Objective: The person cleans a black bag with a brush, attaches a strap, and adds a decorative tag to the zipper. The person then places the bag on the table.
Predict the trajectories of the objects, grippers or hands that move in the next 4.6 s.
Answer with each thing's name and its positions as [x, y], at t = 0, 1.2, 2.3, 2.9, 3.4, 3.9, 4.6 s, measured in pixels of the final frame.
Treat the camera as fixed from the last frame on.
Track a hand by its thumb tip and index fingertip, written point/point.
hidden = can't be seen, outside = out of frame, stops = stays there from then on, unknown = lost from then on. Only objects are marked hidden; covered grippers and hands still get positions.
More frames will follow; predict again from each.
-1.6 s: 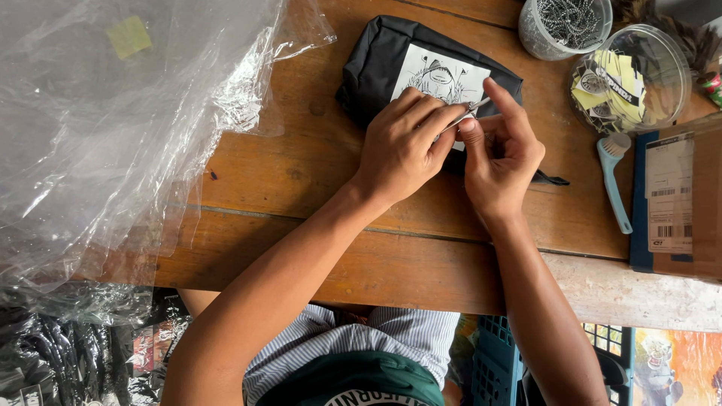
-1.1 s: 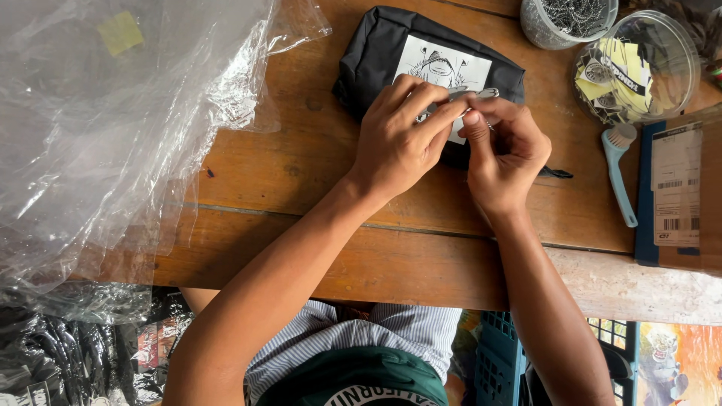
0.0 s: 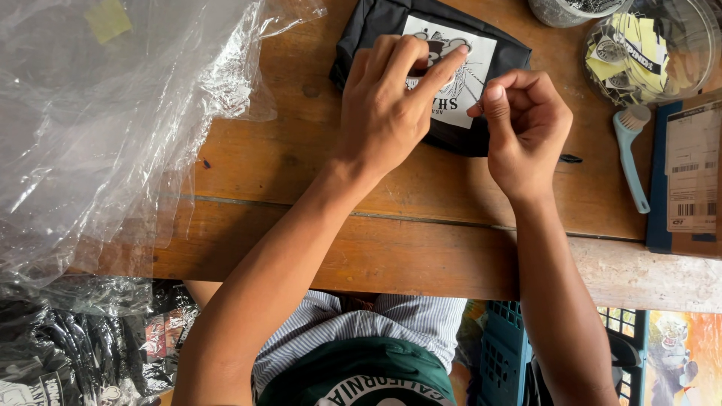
bear-and-crossbones tag: [429, 52] [418, 47] [405, 35] [401, 36] [399, 34] [401, 33] [392, 26]
small metal ball chain: [472, 88] [460, 80] [455, 81] [453, 74] stops
left hand: [431, 63]/[464, 49] [427, 60]/[458, 54] [415, 50]/[445, 47] [407, 50]/[435, 46] [403, 49]/[434, 45] [400, 48]/[438, 36] [398, 46]/[427, 33]
right hand: [492, 85]/[495, 92] [462, 96]/[460, 101] [471, 98]/[464, 100] [488, 97]/[467, 81] [482, 94]/[476, 84] [483, 94]/[478, 84] [491, 90]/[492, 81]

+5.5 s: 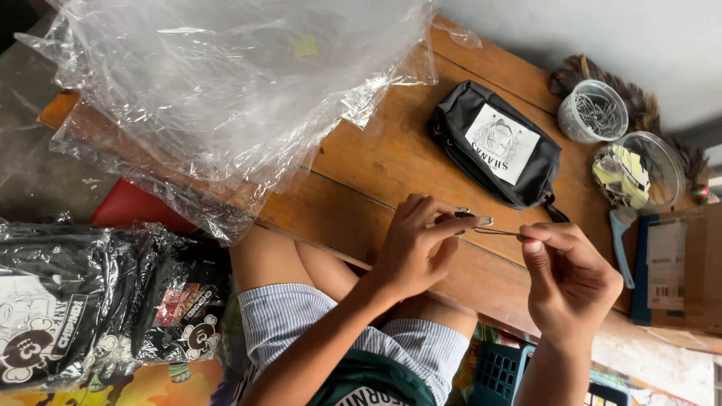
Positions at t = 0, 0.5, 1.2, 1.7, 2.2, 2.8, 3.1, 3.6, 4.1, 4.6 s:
bear-and-crossbones tag: [456, 215] [460, 267] [453, 253] [456, 253] [518, 253] [528, 231] [532, 221] [533, 213] [530, 207] [528, 202]
small metal ball chain: [498, 232] [501, 249] [491, 239] [483, 238] [550, 264] hidden hidden hidden hidden hidden
left hand: [452, 233]/[483, 219] [505, 265]/[508, 253] [489, 241]/[493, 252] [488, 243]/[486, 253] [444, 163]/[469, 115] [442, 166]/[441, 157] [450, 152]/[438, 152] [437, 154]/[445, 146] [436, 147]/[443, 149] [442, 154]/[438, 157]
right hand: [526, 239]/[528, 231] [509, 250]/[505, 243] [484, 244]/[487, 231] [487, 239]/[484, 236] [560, 258]/[553, 259] [484, 180]/[482, 182] [471, 168]/[468, 171] [472, 162]/[470, 165] [471, 164]/[470, 165] [472, 169]/[470, 167]

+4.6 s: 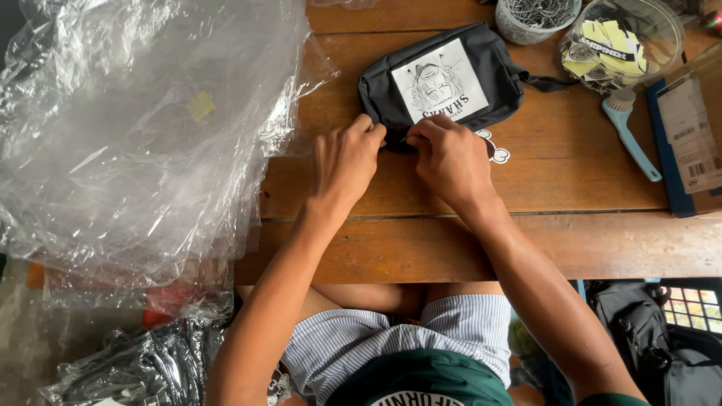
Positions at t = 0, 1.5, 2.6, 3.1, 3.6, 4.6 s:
black zip pouch with white SHANKS label: [440, 83] [450, 85] [449, 89] [448, 89] [441, 91] [424, 84]
bear-and-crossbones tag: [489, 147] [493, 150] [492, 153] [490, 153] [500, 170] [460, 160]
left hand: [378, 141]/[375, 145] [381, 141]/[379, 143] [386, 138]/[379, 144] [390, 137]/[384, 141] [377, 132]/[368, 123] [373, 134]/[365, 126]
right hand: [415, 140]/[413, 138] [419, 145]/[416, 147] [416, 148]/[415, 152] [413, 150]/[414, 152] [417, 139]/[417, 142] [385, 139]/[388, 142]

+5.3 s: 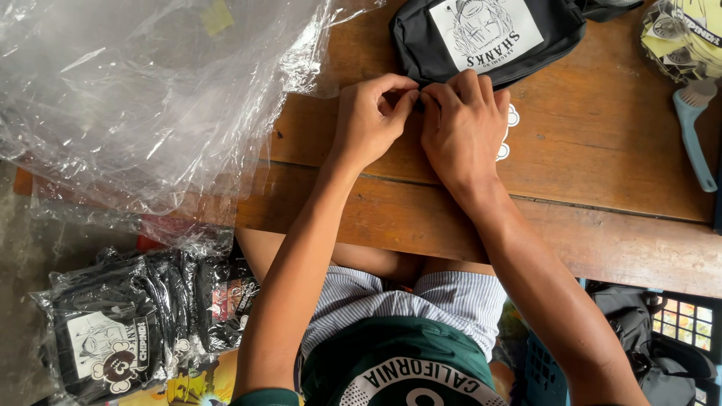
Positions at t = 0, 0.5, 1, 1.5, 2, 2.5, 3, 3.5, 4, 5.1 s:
black zip pouch with white SHANKS label: [487, 34] [487, 33] [486, 37] [487, 38] [487, 33] [487, 30] [493, 14] [488, 9] [486, 14] [488, 4]
bear-and-crossbones tag: [507, 131] [510, 132] [510, 132] [511, 130] [507, 127] [507, 125] [513, 126] [515, 127] [519, 121] [519, 116]
left hand: [412, 95]/[419, 91] [411, 93]/[407, 92] [409, 91]/[406, 92] [408, 90]/[410, 90] [406, 95]/[409, 86] [407, 94]/[399, 84] [416, 93]/[424, 90] [418, 97]/[423, 91] [421, 90]/[433, 92] [426, 86]/[440, 89]

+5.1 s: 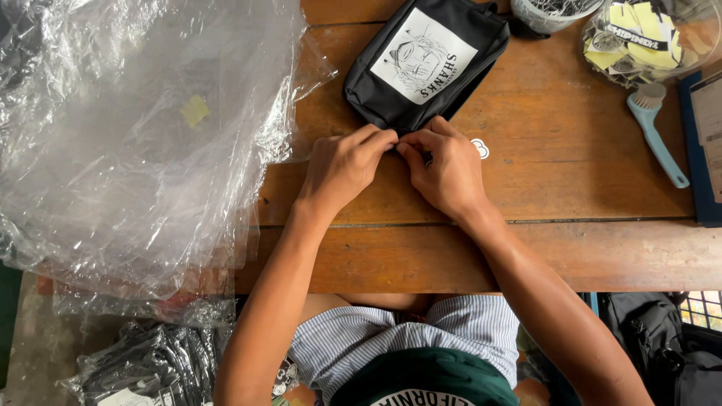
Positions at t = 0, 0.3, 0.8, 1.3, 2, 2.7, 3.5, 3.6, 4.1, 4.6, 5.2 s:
black zip pouch with white SHANKS label: [426, 61] [418, 56] [416, 64] [416, 65] [416, 46] [412, 49] [419, 53] stops
bear-and-crossbones tag: [478, 150] [481, 147] [479, 146] [460, 151] [476, 134] [470, 132] [473, 140] stops

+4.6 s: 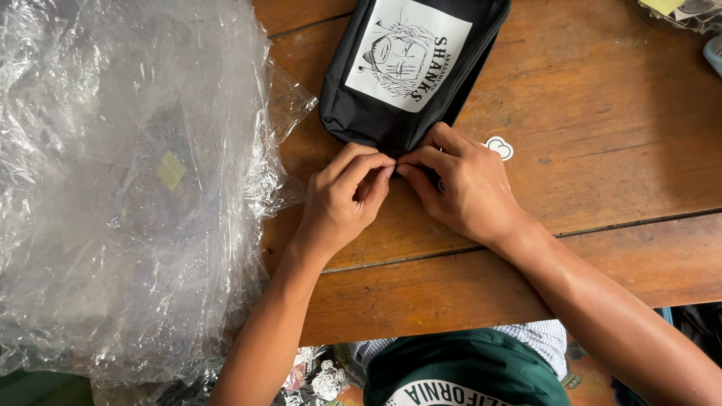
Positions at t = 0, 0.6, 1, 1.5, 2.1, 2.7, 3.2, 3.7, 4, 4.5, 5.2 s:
bear-and-crossbones tag: [495, 150] [493, 153] [466, 174] [430, 181] [426, 177] [428, 181] [436, 171] [447, 140] [458, 113] [470, 144] [455, 131]
small metal ball chain: hidden hidden [395, 170] [398, 169] [392, 164] [387, 166] [394, 162] [394, 156] [395, 146] [407, 166] [417, 172]
left hand: [387, 166]/[392, 165] [386, 171]/[387, 168] [383, 171]/[384, 172] [393, 172]/[398, 164] [387, 162]/[394, 158] [372, 166]/[379, 163] [364, 159]/[373, 158] [355, 159]/[365, 158] [348, 153]/[359, 155] [374, 174]/[382, 175] [394, 181]/[402, 177]
right hand: [406, 166]/[410, 165] [403, 167]/[408, 168] [397, 175]/[403, 167] [402, 173]/[407, 167] [401, 171]/[405, 165] [397, 173]/[404, 167] [411, 190]/[433, 148] [429, 171]/[434, 153] [440, 150]/[443, 144] [441, 154]/[420, 155] [437, 151]/[422, 155]

